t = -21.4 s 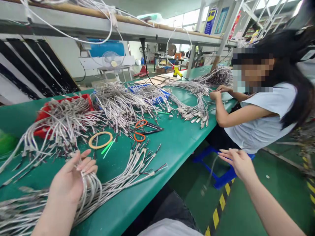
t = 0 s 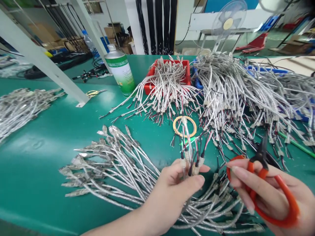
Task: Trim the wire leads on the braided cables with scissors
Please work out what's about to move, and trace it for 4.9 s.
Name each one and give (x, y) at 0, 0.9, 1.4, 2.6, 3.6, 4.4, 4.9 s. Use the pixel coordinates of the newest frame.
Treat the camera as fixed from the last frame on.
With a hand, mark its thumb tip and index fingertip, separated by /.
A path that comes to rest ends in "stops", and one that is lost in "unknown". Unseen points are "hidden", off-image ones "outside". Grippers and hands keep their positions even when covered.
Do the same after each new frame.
bunch of silver braided cables: (191, 184) (201, 194) (198, 193) (194, 190) stops
orange-handled scissors: (261, 178) (243, 192) (242, 188) (243, 190) (243, 186) (244, 181) (245, 179)
left hand: (209, 176)/(209, 169) (233, 202)/(214, 181) (226, 193)/(210, 183) (221, 191)/(204, 184) (225, 192)/(202, 184) (222, 189)/(201, 183) (216, 184)/(199, 181)
right hand: (227, 170)/(227, 174) (218, 179)/(212, 193) (221, 176)/(216, 189) (219, 175)/(221, 192) (219, 171)/(234, 204) (221, 170)/(232, 195) (223, 167)/(234, 191)

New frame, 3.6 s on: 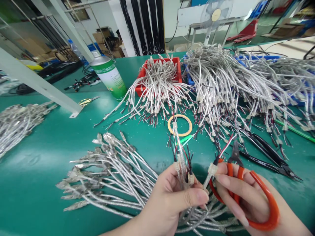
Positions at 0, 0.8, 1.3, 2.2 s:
orange-handled scissors: (239, 184) (240, 178) (241, 176) (243, 178)
left hand: (218, 194)/(197, 186) (215, 191)/(196, 185) (209, 186)/(194, 183) (212, 189)/(196, 186)
right hand: (215, 170)/(231, 203) (216, 169)/(229, 194) (218, 165)/(231, 190) (220, 167)/(219, 183)

